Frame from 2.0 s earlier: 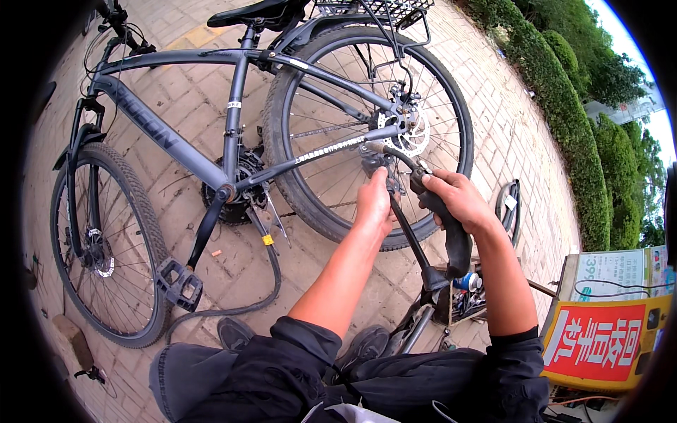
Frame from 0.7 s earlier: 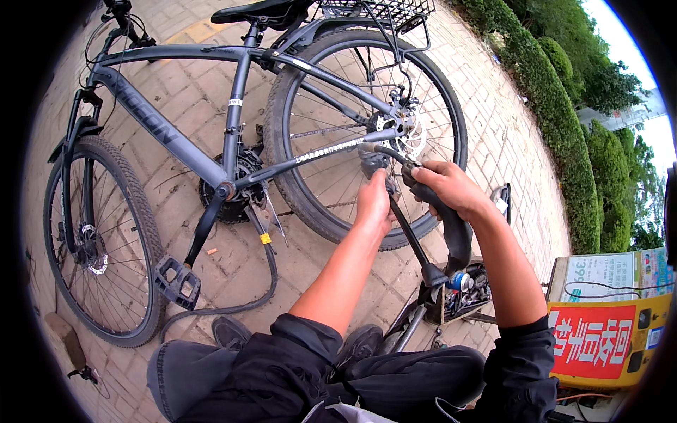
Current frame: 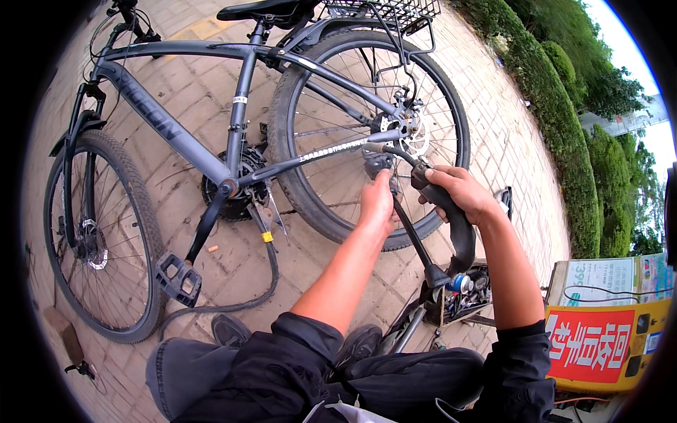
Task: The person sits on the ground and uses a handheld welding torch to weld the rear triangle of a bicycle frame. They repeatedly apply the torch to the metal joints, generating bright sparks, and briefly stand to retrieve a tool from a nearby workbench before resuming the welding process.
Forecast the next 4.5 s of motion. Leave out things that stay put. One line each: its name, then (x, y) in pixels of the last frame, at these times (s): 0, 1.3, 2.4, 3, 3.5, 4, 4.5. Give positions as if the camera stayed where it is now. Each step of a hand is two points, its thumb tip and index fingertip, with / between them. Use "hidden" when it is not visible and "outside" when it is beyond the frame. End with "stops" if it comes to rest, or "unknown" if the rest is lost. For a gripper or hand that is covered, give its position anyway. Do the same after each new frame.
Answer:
black welding torch with cable: (425, 182) (428, 196) (437, 179) (437, 180) (437, 173) stops
right hand: (431, 173)/(423, 182) (429, 207)/(434, 190) (439, 174)/(434, 182) (439, 175)/(435, 181) (438, 171)/(436, 180) stops

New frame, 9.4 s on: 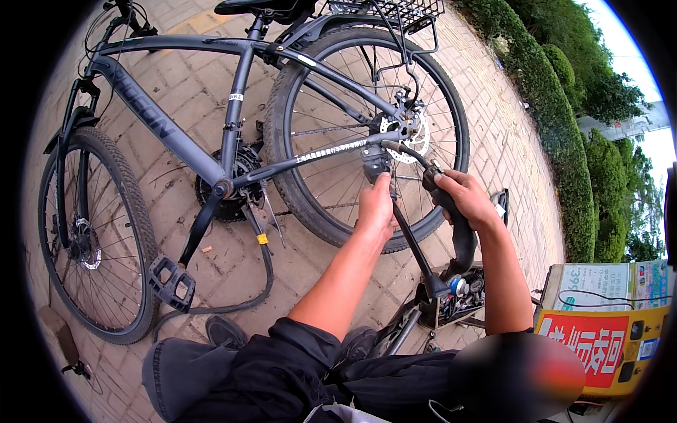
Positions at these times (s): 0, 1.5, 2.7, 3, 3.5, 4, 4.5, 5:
black welding torch with cable: (434, 181) (503, 205) (467, 200) (461, 184) (443, 188) stops
black bicycle kickstand: (408, 235) (354, 221) (366, 239) (372, 232) (376, 237) stops
left hand: (386, 174)/(397, 188) (368, 171)/(377, 187) (368, 178)/(378, 196) (366, 180)/(383, 194) (370, 184)/(386, 195) stops
right hand: (438, 177)/(434, 188) (494, 205)/(486, 205) (473, 219)/(463, 215) (472, 192)/(454, 196) (448, 183)/(440, 194) stops

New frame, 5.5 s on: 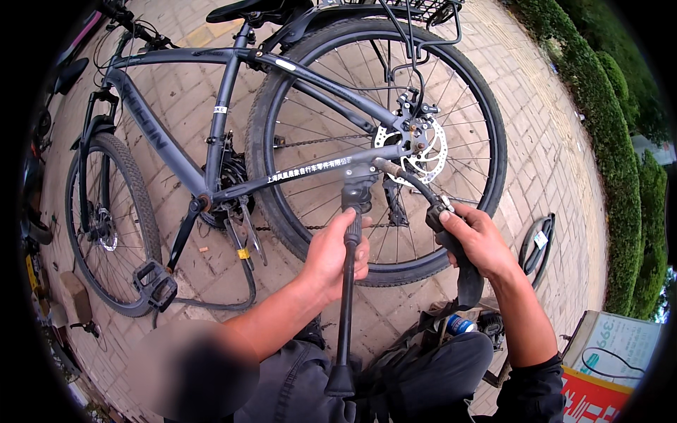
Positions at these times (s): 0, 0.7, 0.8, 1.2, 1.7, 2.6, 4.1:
black welding torch with cable: (440, 218) (446, 217) (451, 219) (491, 254) (532, 293) (515, 251) (471, 266)
black bicycle kickstand: (348, 278) (348, 278) (347, 278) (341, 278) (333, 263) (332, 265) (341, 271)
left hand: (349, 211)/(372, 223) (348, 211)/(372, 224) (346, 211)/(371, 224) (338, 213)/(364, 227) (330, 214)/(363, 231) (324, 218)/(359, 235) (379, 268)/(390, 267)
right hand: (443, 214)/(436, 222) (452, 213)/(444, 222) (456, 217)/(448, 223) (482, 279)/(478, 256) (517, 316)/(512, 295) (508, 273)/(501, 261) (458, 300)/(455, 259)

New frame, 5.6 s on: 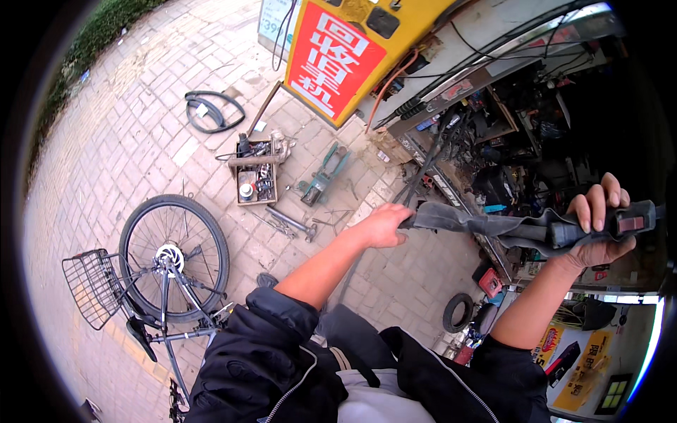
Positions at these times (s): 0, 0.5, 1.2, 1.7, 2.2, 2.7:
left hand: (404, 242)/(413, 215) (514, 375)/(526, 365) outside (429, 417)/(443, 412) outside/(475, 418) (382, 398)/(388, 395)

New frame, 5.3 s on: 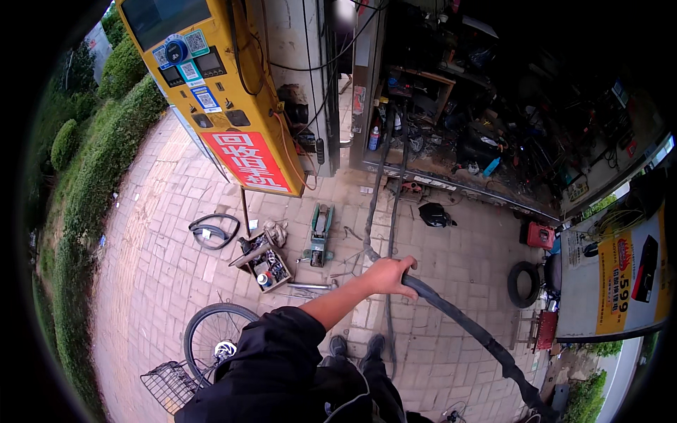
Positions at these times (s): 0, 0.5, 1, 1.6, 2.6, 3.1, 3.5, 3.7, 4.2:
left hand: (414, 297)/(407, 276) (541, 251)/(537, 236) (404, 348)/(385, 334) (353, 303)/(353, 270) (262, 245)/(254, 245) (300, 201)/(293, 203) (298, 204)/(293, 207) (299, 204)/(294, 208) (303, 202)/(299, 209)

